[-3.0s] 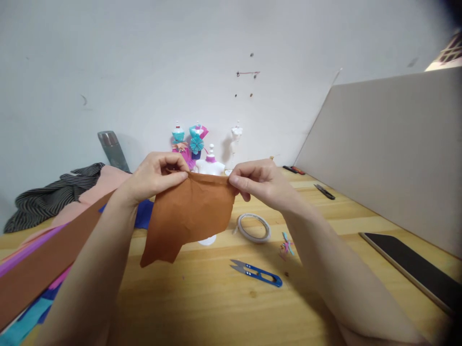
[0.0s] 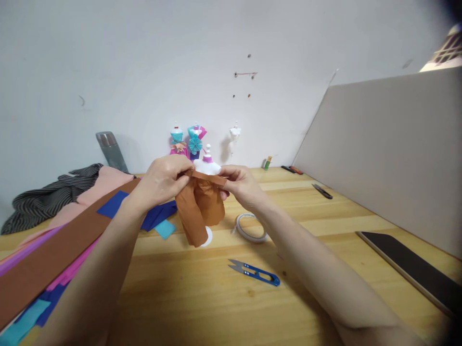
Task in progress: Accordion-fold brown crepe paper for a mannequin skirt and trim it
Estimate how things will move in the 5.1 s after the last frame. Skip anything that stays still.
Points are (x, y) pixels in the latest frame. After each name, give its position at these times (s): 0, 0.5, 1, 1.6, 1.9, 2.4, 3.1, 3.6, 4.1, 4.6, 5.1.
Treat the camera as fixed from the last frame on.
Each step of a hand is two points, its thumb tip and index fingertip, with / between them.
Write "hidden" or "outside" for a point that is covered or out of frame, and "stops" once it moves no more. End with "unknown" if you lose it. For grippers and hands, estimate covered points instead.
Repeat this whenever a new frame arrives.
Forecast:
brown crepe paper sheet: (200, 205) (200, 201) (199, 202) (204, 205) (202, 202) (203, 206) (203, 208) (202, 203) (198, 217) (192, 227) (187, 211)
white mini mannequin with pink bands: (207, 169) (207, 169) (204, 169) (205, 173) (204, 169) (208, 166) (205, 167) (201, 160) stops
left hand: (183, 174)/(189, 179) (182, 173)/(189, 177) (181, 173)/(187, 178) (184, 176)/(187, 182) (181, 178)/(186, 181) (184, 177)/(188, 182) (182, 178)/(188, 180) (179, 176)/(185, 180) (183, 186)/(180, 194) (184, 181)/(171, 193) (183, 182)/(173, 191)
right hand: (210, 181)/(211, 183) (210, 180)/(212, 180) (206, 178)/(210, 182) (208, 182)/(211, 180) (203, 181)/(210, 183) (203, 182)/(214, 182) (204, 182)/(209, 184) (207, 180)/(206, 176) (225, 183)/(218, 175) (224, 174)/(231, 191) (222, 175)/(224, 190)

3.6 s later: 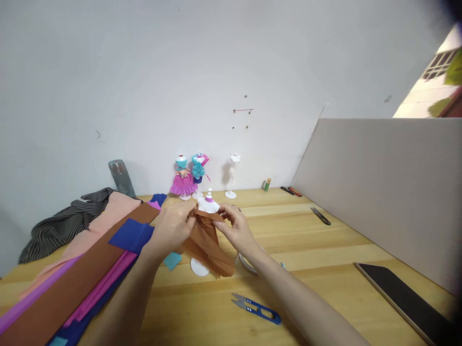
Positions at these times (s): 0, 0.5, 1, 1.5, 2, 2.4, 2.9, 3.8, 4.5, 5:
brown crepe paper sheet: (209, 243) (206, 261) (202, 274) (196, 255) (198, 245) (196, 244) (201, 246) (198, 250) (198, 251) (195, 248)
white mini mannequin with pink bands: (208, 207) (209, 213) (209, 213) (209, 213) (209, 213) (209, 213) (213, 213) (210, 216) (210, 216) (206, 216)
left hand: (188, 215)/(193, 219) (193, 229)/(190, 237) (194, 226)/(182, 236) (192, 224)/(183, 231) (194, 216)/(193, 221) (196, 213)/(200, 216) (198, 215)/(201, 220) (197, 218)/(199, 221) (198, 221)/(202, 225) (191, 218)/(194, 225)
right hand: (213, 220)/(212, 216) (229, 226)/(223, 220) (228, 224)/(235, 236) (227, 221)/(228, 232) (221, 216)/(225, 219) (219, 215)/(223, 216) (217, 216)/(220, 218) (215, 219)/(218, 220) (214, 220)/(216, 218) (208, 233)/(211, 226)

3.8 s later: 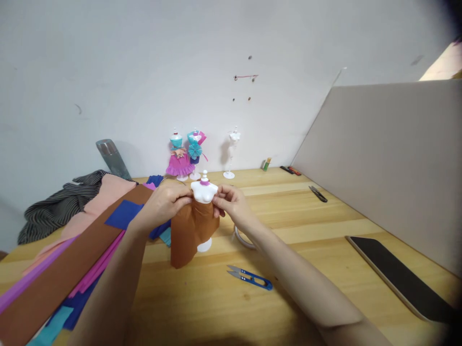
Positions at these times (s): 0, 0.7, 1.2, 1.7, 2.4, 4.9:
brown crepe paper sheet: (193, 229) (193, 230) (189, 227) (201, 233) (195, 224) (190, 193)
white mini mannequin with pink bands: (204, 195) (205, 195) (200, 195) (221, 194) (223, 182) (236, 179)
white tape roll: (245, 237) (245, 237) (245, 237) (245, 237) (245, 237) (258, 228)
left hand: (191, 197)/(193, 201) (193, 201)/(197, 205) (185, 198)/(188, 205) (193, 201)/(198, 206) (184, 199)/(186, 207) (169, 172)/(166, 165)
right hand: (211, 199)/(214, 199) (209, 200)/(212, 197) (203, 213)/(206, 205) (208, 206)/(206, 196) (218, 191)/(222, 182) (254, 223)/(249, 228)

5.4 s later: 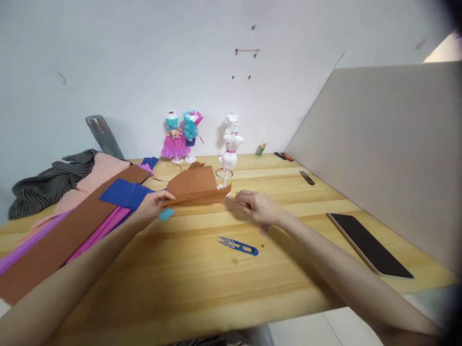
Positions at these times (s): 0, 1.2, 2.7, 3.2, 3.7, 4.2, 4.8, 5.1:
brown crepe paper sheet: (195, 185) (190, 207) (197, 212) stops
white tape roll: (238, 206) (252, 201) stops
left hand: (174, 204)/(174, 200) (184, 233)/(188, 235) (189, 242)/(185, 249) (189, 245)/(182, 253) (189, 241)/(181, 250) (189, 242)/(182, 251) (187, 246)/(182, 254) (186, 247)/(182, 255)
right hand: (240, 208)/(236, 210) (217, 241)/(214, 235) (223, 240)/(224, 242) (227, 243)/(232, 248) (243, 206)/(238, 198) (220, 249)/(218, 242) (222, 244)/(225, 248) (224, 242)/(221, 243)

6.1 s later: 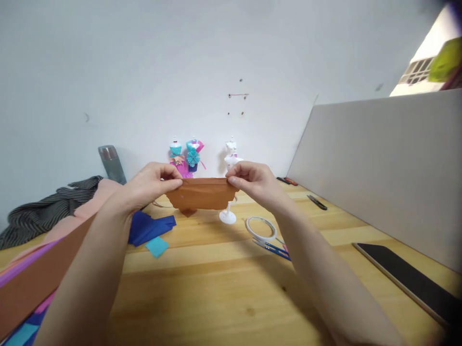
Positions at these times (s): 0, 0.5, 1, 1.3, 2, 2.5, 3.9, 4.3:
brown crepe paper sheet: (202, 193) (207, 190) (211, 195) (211, 200) (212, 203) (212, 201) (215, 229) (217, 230)
left hand: (183, 184)/(179, 189) (185, 177)/(179, 180) (185, 173)/(178, 175) (186, 171)/(180, 173) (188, 172)/(185, 174) (189, 173)/(184, 178) (199, 211)/(202, 201) (212, 212)/(211, 200)
right hand: (228, 180)/(229, 182) (239, 173)/(238, 170) (241, 170)/(244, 173) (239, 174)/(241, 173) (242, 173)/(245, 168) (242, 170)/(244, 167) (236, 205)/(240, 196) (231, 204)/(240, 200)

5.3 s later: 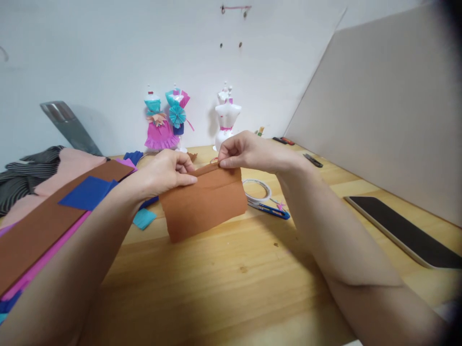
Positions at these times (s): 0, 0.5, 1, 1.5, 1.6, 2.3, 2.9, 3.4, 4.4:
brown crepe paper sheet: (205, 201) (203, 201) (203, 199) (200, 195) (201, 195) (197, 178) (193, 161) (194, 159) (193, 167)
left hand: (199, 181)/(193, 176) (200, 175)/(193, 178) (200, 178)/(195, 169) (192, 171)/(189, 171) (192, 170)/(189, 172) (176, 153)/(168, 154) (164, 134)/(160, 131) (159, 134)/(155, 128) (165, 140)/(161, 136)
right hand: (220, 171)/(227, 165) (218, 171)/(219, 171) (217, 167)/(219, 168) (214, 162)/(214, 159) (214, 159)/(215, 158) (221, 141)/(222, 144) (230, 127)/(229, 123) (235, 125)/(235, 124) (227, 133)/(231, 134)

